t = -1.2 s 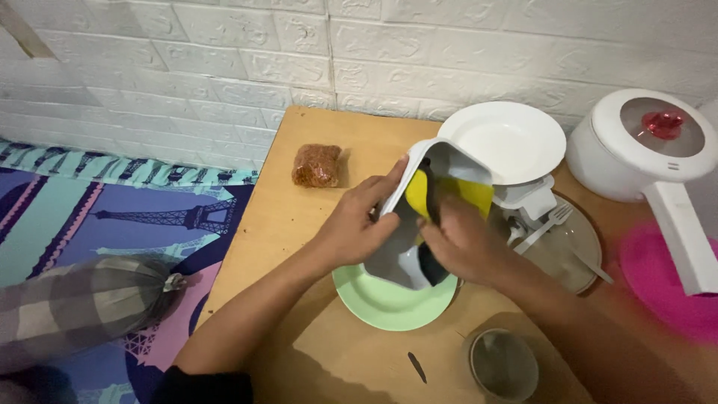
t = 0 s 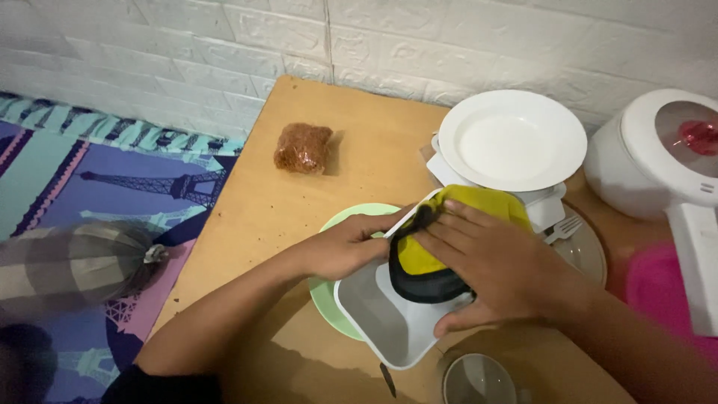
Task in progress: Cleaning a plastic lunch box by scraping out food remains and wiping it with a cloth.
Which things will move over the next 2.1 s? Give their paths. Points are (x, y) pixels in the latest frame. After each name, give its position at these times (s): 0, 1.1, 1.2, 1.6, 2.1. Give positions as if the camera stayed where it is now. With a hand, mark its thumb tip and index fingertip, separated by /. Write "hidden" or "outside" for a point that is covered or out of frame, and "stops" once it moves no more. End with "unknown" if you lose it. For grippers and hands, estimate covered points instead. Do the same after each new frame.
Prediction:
white divided plastic lunch box: (413, 286) (411, 240) (405, 231) (391, 260) (378, 247)
yellow cloth with black trim: (449, 241) (448, 225) (449, 239) (478, 262) (510, 169)
left hand: (383, 250)/(419, 214) (368, 229)/(396, 163) (359, 225)/(394, 163) (352, 232)/(403, 193) (342, 221)/(387, 179)
right hand: (438, 329)/(420, 231) (417, 238)/(433, 226) (441, 256)/(453, 233) (482, 244)/(485, 227) (568, 109)/(530, 147)

